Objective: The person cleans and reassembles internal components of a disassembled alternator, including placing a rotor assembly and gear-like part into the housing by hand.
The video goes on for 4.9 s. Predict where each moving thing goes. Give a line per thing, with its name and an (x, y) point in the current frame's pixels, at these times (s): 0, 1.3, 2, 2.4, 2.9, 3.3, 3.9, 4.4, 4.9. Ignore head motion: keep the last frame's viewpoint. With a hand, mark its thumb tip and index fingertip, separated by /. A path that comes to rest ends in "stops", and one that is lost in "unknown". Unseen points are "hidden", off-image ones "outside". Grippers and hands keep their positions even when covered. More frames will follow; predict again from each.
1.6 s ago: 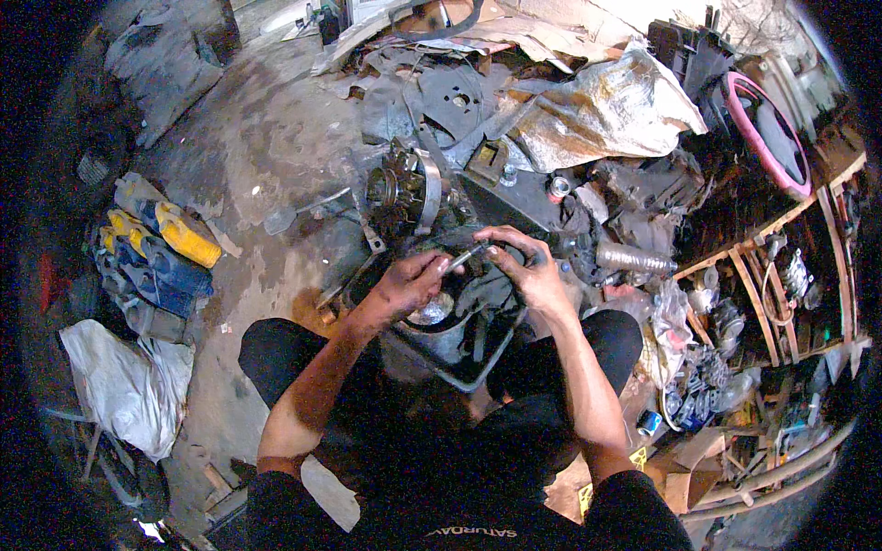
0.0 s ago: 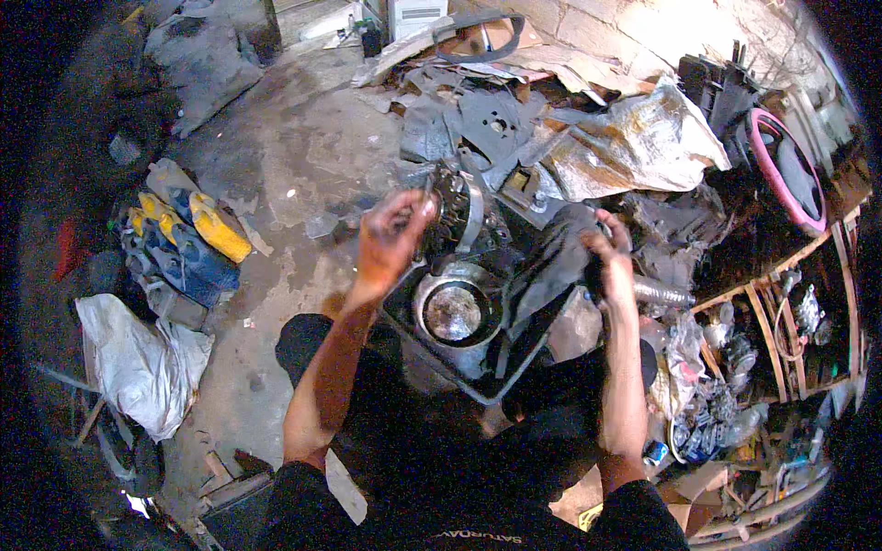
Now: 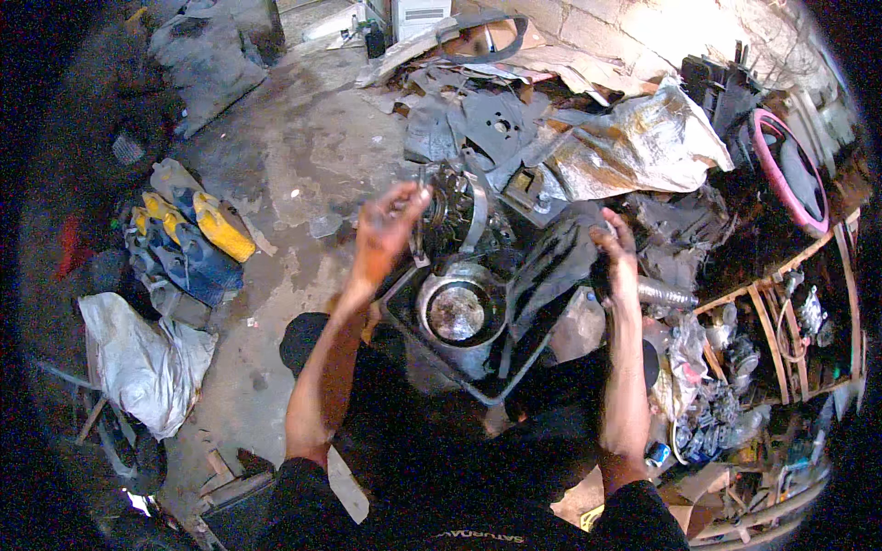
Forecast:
dark gray rag: (555, 262) (525, 318) (514, 296) (483, 168) (479, 213) (513, 255) (478, 272) (478, 236) (473, 222)
left hand: (421, 199)/(418, 188) (477, 274)/(470, 247) (474, 252)/(444, 179) (465, 262)/(448, 173) (458, 263)/(448, 178) (455, 260)/(446, 174) stops
right hand: (594, 233)/(598, 211) (523, 289)/(527, 289) (511, 255)/(519, 254) (489, 179)/(492, 149) (485, 242)/(482, 212) (529, 210)/(536, 194) (480, 287)/(476, 257) (481, 263)/(472, 216) (479, 256)/(471, 209)

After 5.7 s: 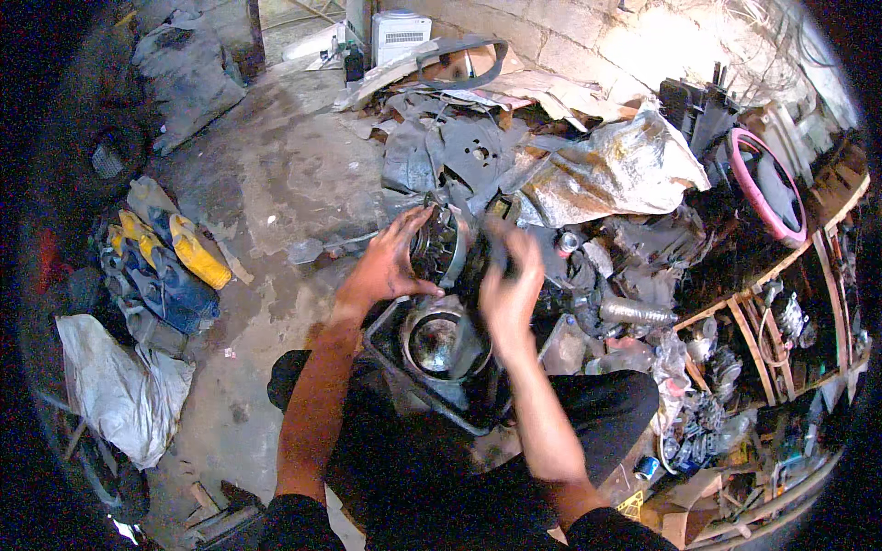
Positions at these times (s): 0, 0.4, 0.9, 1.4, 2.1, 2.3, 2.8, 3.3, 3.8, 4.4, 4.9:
alternator with fan and pulley: (440, 245) (442, 243) (437, 241) (447, 241) (457, 226) (456, 228) (453, 223) (450, 236) (462, 226) (446, 232) (446, 232)
dark gray rag: (493, 251) (454, 300) (546, 243) (484, 249) (502, 222) (488, 199) (451, 278) (486, 228) (501, 233) (454, 208) (518, 194)
left hand: (436, 296)/(427, 210) (439, 294)/(433, 208) (414, 292)/(457, 260) (429, 306)/(472, 248) (442, 278)/(460, 196) (441, 277)/(463, 197) (441, 265)/(465, 198) (445, 266)/(465, 196) (465, 279)/(467, 199) (433, 228)/(427, 220) (423, 220)/(420, 213)
right hand: (491, 261)/(485, 228) (462, 312)/(456, 278) (534, 252)/(529, 231) (493, 266)/(472, 237) (498, 233)/(496, 207) (489, 216)/(492, 184) (471, 278)/(456, 253) (483, 255)/(475, 230) (510, 220)/(519, 197) (477, 198)/(480, 186) (558, 182)/(551, 182)

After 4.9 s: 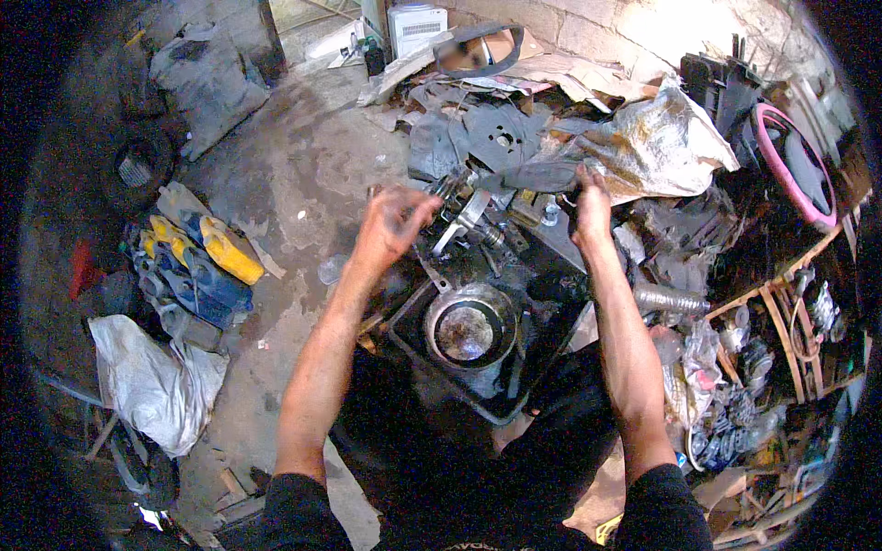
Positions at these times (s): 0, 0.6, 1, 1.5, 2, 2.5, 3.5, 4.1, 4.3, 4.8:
alternator with fan and pulley: (460, 214) (459, 212) (464, 207) (456, 189) (445, 198) (439, 196) (457, 198) (453, 193) (449, 192) (449, 200)
dark gray rag: (539, 178) (486, 273) (475, 262) (494, 251) (484, 256) (529, 227) (503, 218) (495, 187) (488, 211) (507, 203)
left hand: (438, 208)/(436, 201) (433, 156)/(459, 179) (454, 166)/(472, 172) (423, 177)/(429, 157) (419, 189)/(421, 168) (456, 196)/(426, 161) (478, 211)/(432, 162) (461, 211)/(425, 162) (464, 219)/(439, 163) (468, 230)/(450, 164)
right hand: (578, 164)/(573, 164) (469, 240)/(479, 250) (452, 243)/(473, 234) (463, 223)/(482, 204) (452, 226)/(474, 211) (534, 177)/(529, 181) (512, 235)/(505, 191) (504, 168)/(514, 142) (482, 193)/(495, 176) (524, 185)/(531, 174)

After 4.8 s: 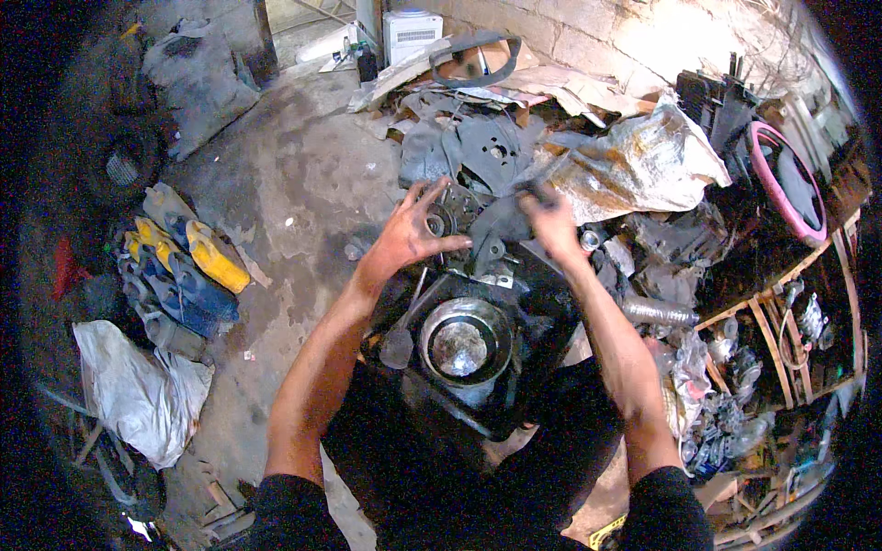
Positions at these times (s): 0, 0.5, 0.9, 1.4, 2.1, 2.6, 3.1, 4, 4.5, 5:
dark gray rag: (506, 220) (509, 211) (489, 209) (493, 230) (519, 248) (492, 254) (478, 271) (494, 226) (484, 246) (479, 193)
left hand: (468, 249)/(451, 180) (471, 247)/(442, 178) (469, 250)/(439, 185) (465, 247)/(435, 177) (447, 247)/(445, 202) (448, 244)/(428, 193) (446, 247)/(439, 199) (458, 246)/(443, 194) (461, 252)/(445, 204) (468, 252)/(451, 201)
right hand: (524, 203)/(530, 192) (485, 223)/(492, 201) (480, 220)/(484, 193) (503, 251)/(485, 210) (512, 260)/(507, 235) (502, 269)/(484, 225) (470, 290)/(476, 278) (505, 255)/(492, 214) (485, 271)/(479, 249) (497, 206)/(481, 168)

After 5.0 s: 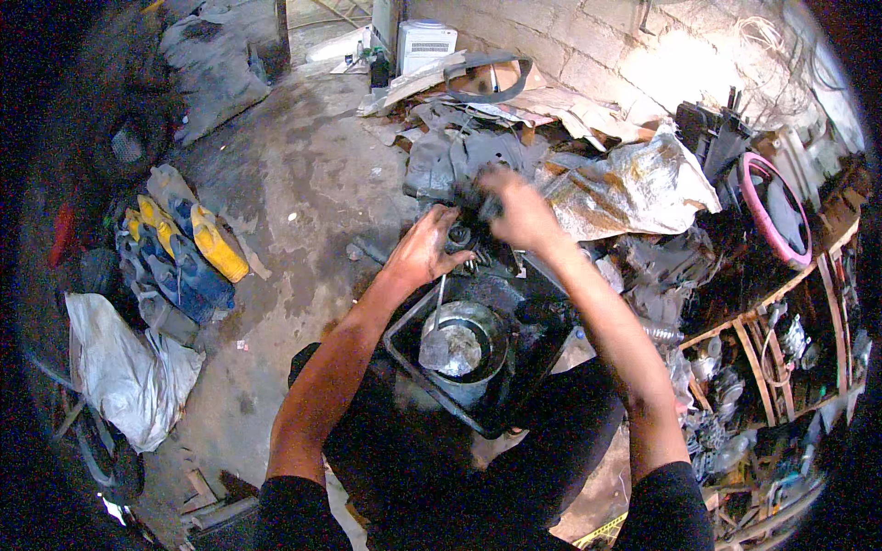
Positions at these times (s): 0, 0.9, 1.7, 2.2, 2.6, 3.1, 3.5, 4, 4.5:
alternator with fan and pulley: (462, 234) (463, 236) (469, 239) (473, 242) (463, 236) (487, 240) (485, 235) stops
dark gray rag: (482, 201) (496, 230) (532, 256) (482, 287) (498, 206) (456, 225) (488, 285) (469, 294) (473, 285)
left hand: (468, 256)/(455, 208) (482, 258)/(458, 214) (470, 275)/(497, 235) (464, 271)/(481, 224) (449, 264)/(438, 201) (428, 259)/(435, 217) (447, 257)/(446, 214) (440, 238)/(440, 216) (452, 246)/(443, 207)
right hand: (498, 214)/(486, 179) (505, 259)/(497, 232) (536, 269)/(539, 238) (492, 307)/(485, 277) (503, 224)/(504, 195) (434, 256)/(435, 237) (488, 307)/(481, 284) (474, 323)/(468, 303) (490, 313)/(478, 294)

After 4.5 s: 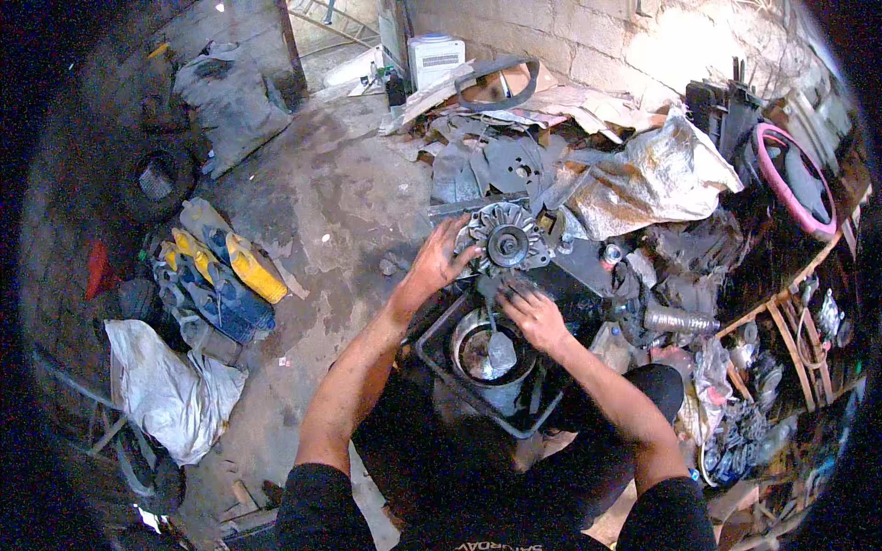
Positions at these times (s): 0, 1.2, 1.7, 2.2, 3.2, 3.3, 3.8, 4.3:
dark gray rag: (503, 289) (486, 315) (500, 288) (495, 297) (472, 307) (482, 304) (521, 284) (463, 227)
left hand: (479, 252)/(468, 215) (473, 250)/(463, 221) (482, 248)/(465, 226) (480, 247)/(463, 225) (479, 246)/(463, 229) (477, 247)/(461, 228) (461, 249)/(460, 232) (437, 244)/(442, 233)
right hand: (521, 315)/(508, 297) (482, 325)/(500, 298) (491, 303)/(509, 281) (488, 312)/(499, 282) (468, 325)/(477, 295) (475, 314)/(485, 283) (514, 298)/(527, 274) (449, 253)/(452, 236)

